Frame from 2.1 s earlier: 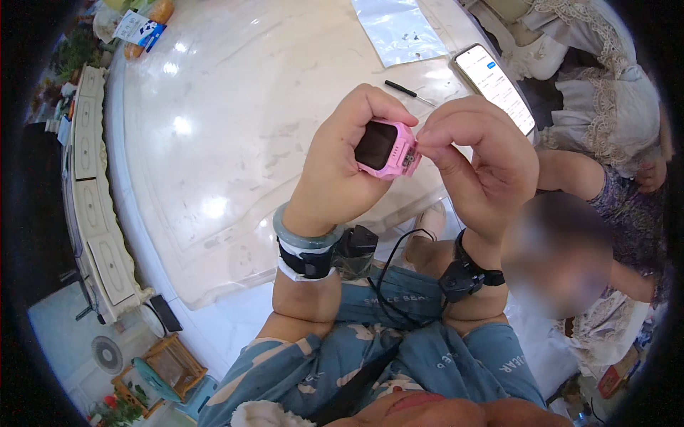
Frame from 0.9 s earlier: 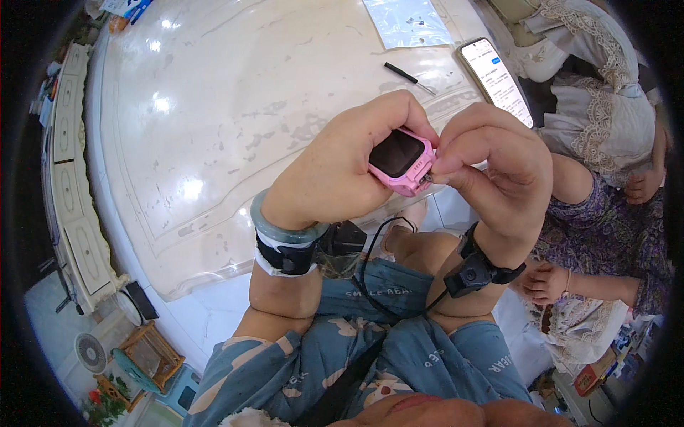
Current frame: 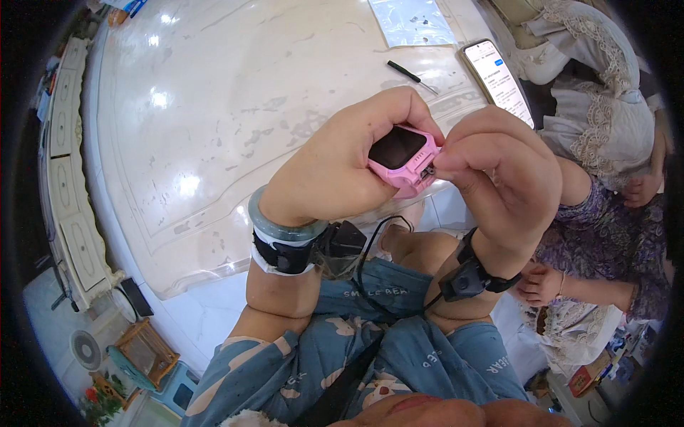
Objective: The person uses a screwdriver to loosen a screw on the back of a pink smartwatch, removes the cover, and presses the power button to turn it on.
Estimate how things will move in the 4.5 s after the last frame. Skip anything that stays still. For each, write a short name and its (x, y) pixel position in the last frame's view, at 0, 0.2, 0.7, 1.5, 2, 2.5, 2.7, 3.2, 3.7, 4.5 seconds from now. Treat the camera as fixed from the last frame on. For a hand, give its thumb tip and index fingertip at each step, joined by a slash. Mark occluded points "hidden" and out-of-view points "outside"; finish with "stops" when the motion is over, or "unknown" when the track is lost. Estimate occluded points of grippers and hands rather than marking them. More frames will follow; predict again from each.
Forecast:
pink smartwatch: (403, 157) (402, 155) (405, 155) (406, 160) (395, 150) (393, 144) (394, 145) (390, 144) (385, 140) (383, 136)
left hand: (429, 186)/(430, 143) (426, 183)/(428, 140) (428, 182)/(431, 139) (422, 185)/(431, 147) (414, 179)/(424, 136) (417, 173)/(419, 128) (418, 177)/(420, 130) (414, 173)/(415, 128) (410, 167)/(414, 126) (413, 164)/(408, 121)
right hand: (437, 174)/(448, 163) (436, 166)/(447, 155) (440, 161)/(451, 153) (446, 172)/(453, 160) (426, 163)/(437, 146) (424, 149)/(437, 135) (429, 150)/(441, 139) (425, 148)/(431, 137) (424, 140)/(430, 131) (417, 129)/(426, 127)

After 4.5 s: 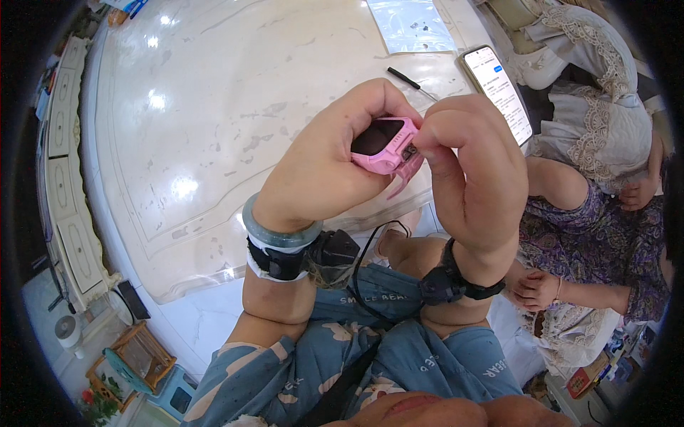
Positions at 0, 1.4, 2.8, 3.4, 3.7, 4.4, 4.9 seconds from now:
pink smartwatch: (384, 145) (395, 154) (385, 140) (326, 98) (347, 110) (384, 145) (390, 143)
small black-handled screwdriver: (410, 82) (410, 82) (410, 82) (410, 82) (406, 82) (524, 162) (491, 153)
left hand: (414, 173)/(409, 130) (412, 172)/(419, 130) (408, 157)/(412, 117) (350, 114)/(332, 59) (375, 123)/(361, 72) (411, 151)/(415, 108) (417, 151)/(419, 107)
right hand: (418, 138)/(427, 138) (428, 145)/(441, 145) (424, 138)/(426, 125) (411, 102)/(419, 85) (414, 90)/(418, 85) (523, 183)/(589, 133) (526, 186)/(588, 148)

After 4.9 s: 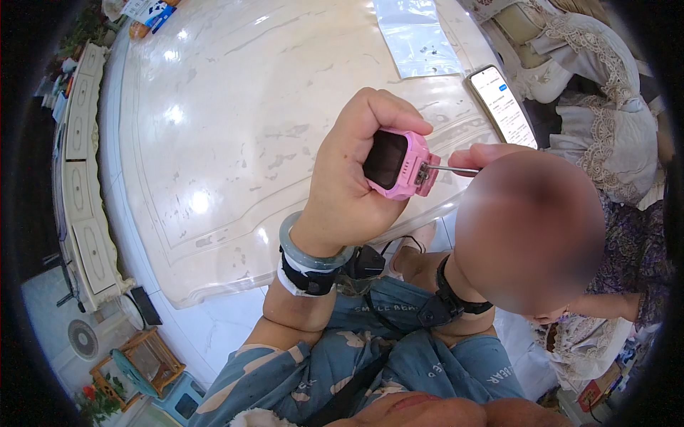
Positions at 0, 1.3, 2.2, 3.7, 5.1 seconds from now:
pink smartwatch: (397, 163) (396, 151) (395, 152) (350, 140) (393, 129)
small black-handled screwdriver: (470, 171) (481, 157) (480, 161) (451, 152) (472, 129)
left hand: (422, 169)/(421, 129) (392, 150)/(408, 117) (392, 149)/(404, 118) (349, 145)/(366, 108) (404, 126)/(398, 96)
right hand: (516, 198)/(575, 158) (484, 158)/(493, 156) (469, 164)/(489, 160) (432, 162)/(452, 146) (474, 126)/(485, 131)

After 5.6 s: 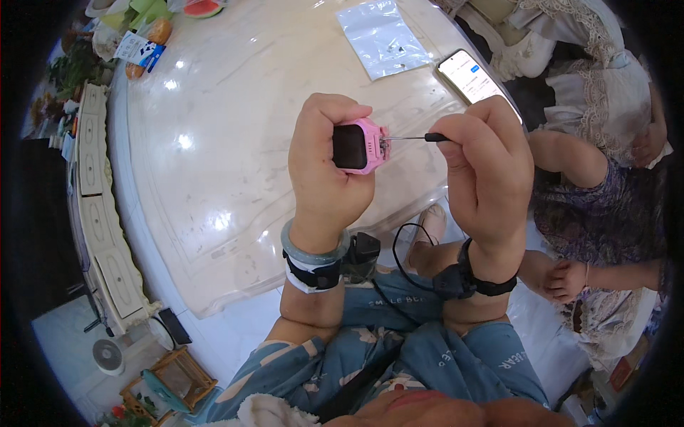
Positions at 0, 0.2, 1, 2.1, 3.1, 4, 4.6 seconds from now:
pink smartwatch: (357, 147) (361, 145) (360, 147) (363, 164) (356, 164) (359, 168) (360, 168)
small black-handled screwdriver: (433, 137) (435, 139) (433, 140) (430, 156) (439, 160) stops
left hand: (374, 138)/(363, 114) (362, 142)/(367, 111) (371, 143)/(366, 114) (400, 188)/(373, 132) (390, 177)/(363, 126) (393, 178)/(367, 130) (392, 176)/(372, 131)
right hand: (445, 145)/(448, 131) (445, 148)/(450, 135) (433, 149)/(450, 138) (442, 147)/(457, 151) (450, 159)/(466, 150) (448, 170)/(462, 161) (436, 158)/(459, 164)

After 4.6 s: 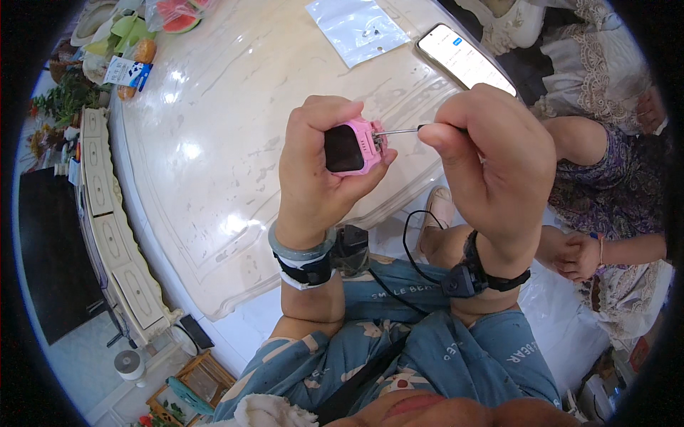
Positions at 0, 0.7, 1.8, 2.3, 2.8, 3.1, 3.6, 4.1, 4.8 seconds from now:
pink smartwatch: (352, 147) (337, 127) (349, 83) (316, 101) (311, 91) (316, 90) (325, 90) (345, 93) (354, 87)
small black-handled screwdriver: (423, 128) (378, 103) hidden hidden hidden hidden hidden hidden hidden
left hand: (387, 154)/(356, 108) (375, 143)/(337, 90) (339, 109)/(306, 66) (295, 92)/(328, 80) (285, 92)/(318, 71) (303, 94)/(323, 72) (349, 110)/(312, 66) (330, 98)/(323, 73) (333, 101)/(318, 69)
right hand: (421, 125)/(449, 129) (382, 112)/(390, 106) (380, 106)/(354, 115) (351, 122)/(343, 105) (375, 99)/(356, 76) (366, 111)/(339, 85) (357, 126)/(335, 87) (358, 126)/(341, 83) (400, 85)/(360, 68)

